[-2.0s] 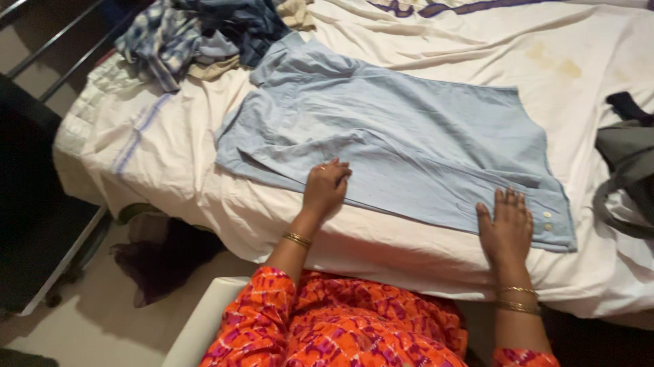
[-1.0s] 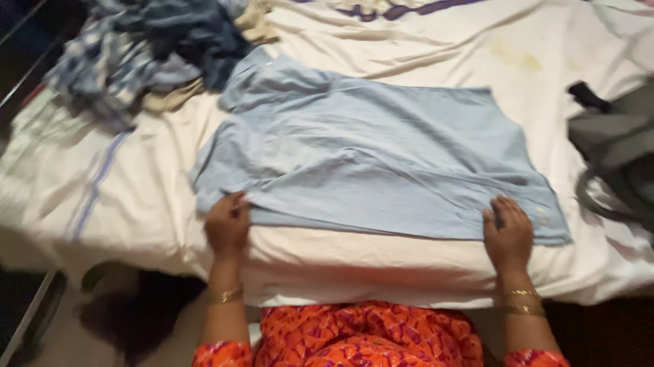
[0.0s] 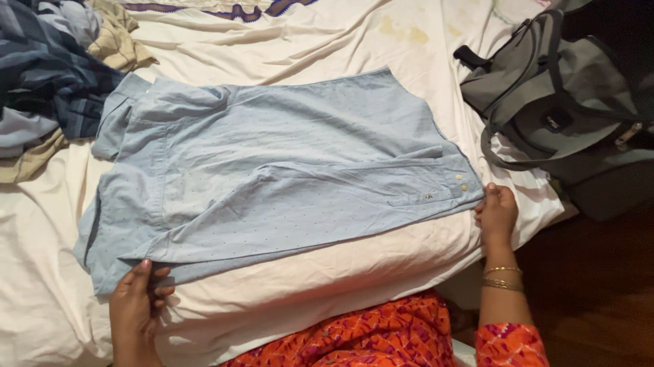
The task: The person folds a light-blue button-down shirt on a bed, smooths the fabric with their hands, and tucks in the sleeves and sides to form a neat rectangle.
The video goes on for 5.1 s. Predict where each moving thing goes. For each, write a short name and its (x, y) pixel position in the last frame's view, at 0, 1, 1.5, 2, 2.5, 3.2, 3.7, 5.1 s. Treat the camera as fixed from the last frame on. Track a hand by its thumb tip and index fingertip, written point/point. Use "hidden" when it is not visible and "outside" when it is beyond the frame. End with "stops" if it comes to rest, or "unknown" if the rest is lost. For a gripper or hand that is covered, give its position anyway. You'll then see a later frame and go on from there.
light-blue button-down shirt: (274, 171) (296, 165) (294, 162) (296, 169) (298, 167) (290, 164) (285, 167) (287, 170)
left hand: (145, 263)/(153, 267) (142, 259)/(151, 262) (144, 258)/(149, 265) (141, 268)/(138, 260) (161, 261)/(159, 267) (153, 254)/(152, 257) (156, 255)/(157, 265) (265, 177)/(258, 179)
right hand: (491, 185)/(484, 193) (470, 195)/(478, 212) (468, 193)/(486, 197) (480, 191)/(491, 191) (476, 194)/(482, 194) (472, 198)/(480, 201) (469, 189)/(480, 194) (462, 190)/(466, 192)

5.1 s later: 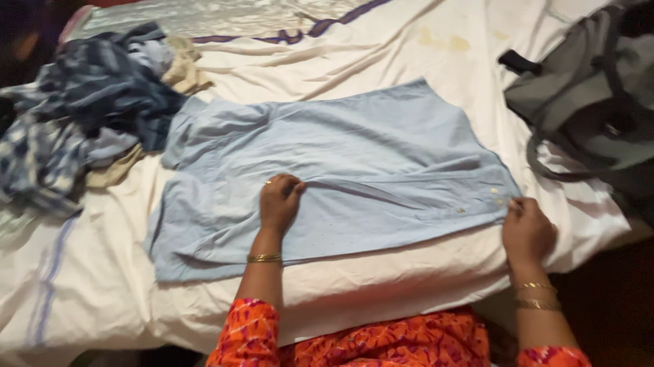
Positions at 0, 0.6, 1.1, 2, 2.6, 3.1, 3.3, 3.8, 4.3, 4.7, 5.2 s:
left hand: (304, 185)/(298, 186) (297, 182)/(289, 182) (290, 181)/(286, 178) (222, 188)/(251, 175) (259, 180)/(285, 172) (244, 184)/(260, 173) (251, 189)/(258, 179) (392, 243)/(382, 216) (341, 257)/(336, 241) (288, 267)/(285, 252) (279, 265)/(279, 257)
right hand: (511, 203)/(516, 206) (511, 198)/(517, 196) (520, 199)/(525, 198) (451, 190)/(453, 184) (300, 234)/(305, 198) (367, 220)/(377, 187) (387, 214)/(396, 184) (391, 216)/(398, 186) (390, 215)/(398, 188) (392, 217)/(397, 196) (330, 262)/(326, 249)

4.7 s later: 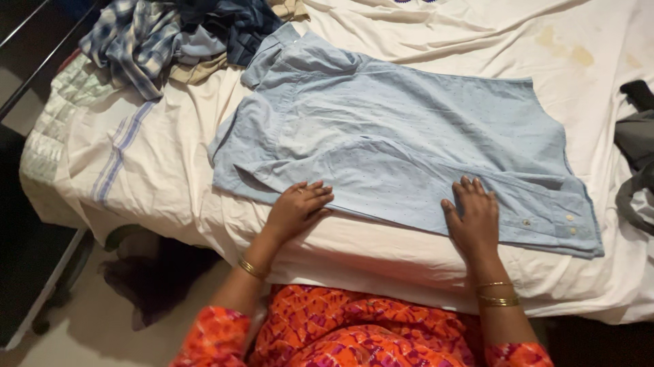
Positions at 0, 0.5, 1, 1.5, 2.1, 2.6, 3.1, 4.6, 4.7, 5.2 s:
light-blue button-down shirt: (396, 145) (396, 139) (390, 141) (394, 139) (390, 138) (388, 139) (381, 147) (377, 145) stops
left hand: (328, 213)/(329, 199) (322, 208)/(324, 201) (314, 203)/(316, 197) (319, 202)/(317, 192) (305, 202)/(305, 199) (307, 204)/(304, 200) (291, 190)/(289, 182) (247, 179)/(247, 195) (248, 183)/(248, 196) (240, 182)/(237, 202)
right hand: (444, 200)/(454, 183) (371, 221)/(371, 208) (378, 214)/(380, 212) (386, 210)/(388, 206) (382, 216)/(381, 210) (383, 222)/(378, 205) (439, 239)/(463, 210) (586, 231)/(588, 235) (588, 230)/(589, 233) (590, 234)/(594, 234)

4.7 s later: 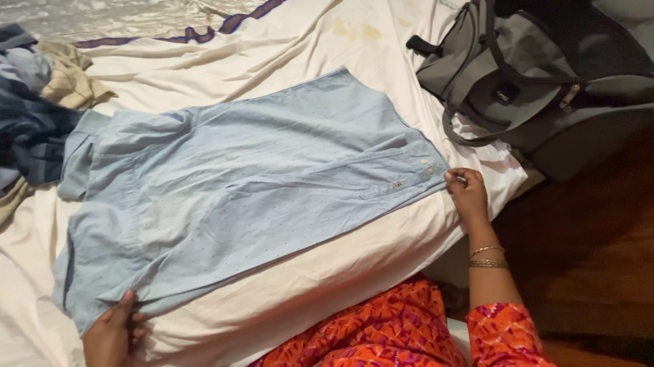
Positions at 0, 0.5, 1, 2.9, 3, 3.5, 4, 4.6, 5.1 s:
light-blue button-down shirt: (250, 186) (251, 184) (251, 183) (268, 184) (269, 182) (261, 182) (260, 186) (261, 183) (270, 179)
left hand: (131, 295)/(139, 307) (122, 297)/(131, 321) (119, 302)/(128, 316) (117, 294)/(127, 304) (118, 294)/(128, 304) (126, 295)/(132, 310) (137, 297)/(140, 311) (153, 298)/(151, 310) (158, 300)/(156, 307)
right hand: (446, 174)/(448, 175) (449, 176)/(451, 175) (449, 178)/(452, 179) (435, 188)/(441, 191) (434, 187)/(440, 190) (439, 191)/(446, 191) (442, 191)/(449, 195) (443, 191)/(450, 195) (456, 194)/(473, 184)

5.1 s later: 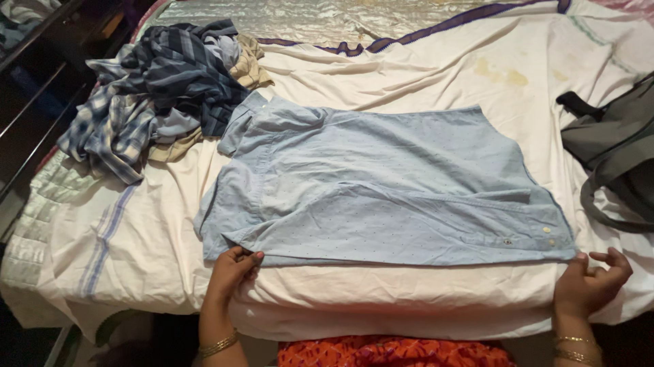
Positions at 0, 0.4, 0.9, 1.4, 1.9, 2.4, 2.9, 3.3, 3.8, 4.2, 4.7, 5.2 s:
light-blue button-down shirt: (376, 186) (379, 185) (377, 186) (377, 188) (355, 190) (360, 195) (361, 198) (360, 196) (365, 192) (366, 188) stops
left hand: (261, 254)/(256, 260) (261, 252)/(257, 257) (259, 249)/(257, 254) (253, 242)/(253, 254) (239, 249)/(239, 262) (244, 251)/(244, 268) (241, 243)/(245, 260) (329, 220)/(325, 233) (462, 183)/(448, 157) (458, 171)/(444, 148) (465, 169)/(467, 164) (462, 174)/(468, 165)
right hand: (578, 261)/(605, 256) (384, 248)/(382, 241) (273, 250)/(277, 219) (283, 244)/(293, 211) (369, 229)/(391, 204) (499, 215)/(519, 195) (515, 217)/(535, 203) (532, 195)/(535, 201) (495, 146)/(514, 146) (514, 131)/(503, 147) (479, 159)/(475, 157) (502, 150)/(496, 148)

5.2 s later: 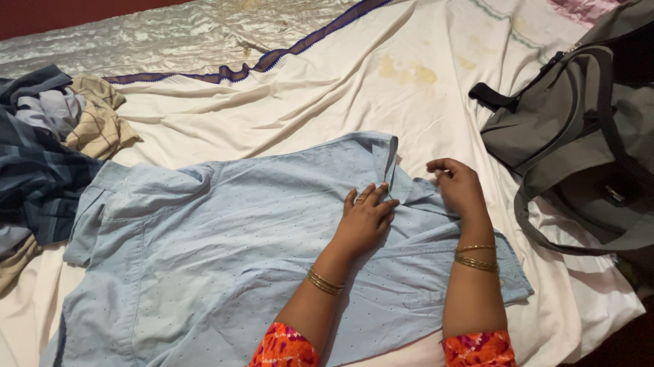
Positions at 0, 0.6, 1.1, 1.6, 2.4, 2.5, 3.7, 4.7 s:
left hand: (391, 217)/(397, 203) (393, 216)/(396, 187) (392, 213)/(384, 186) stops
right hand: (431, 172)/(424, 169) (459, 188)/(464, 182) (475, 195)/(480, 192) (476, 209)/(475, 208) (378, 137)/(399, 147) (377, 132)/(400, 132) (378, 116)/(381, 106) (380, 110)/(385, 109)

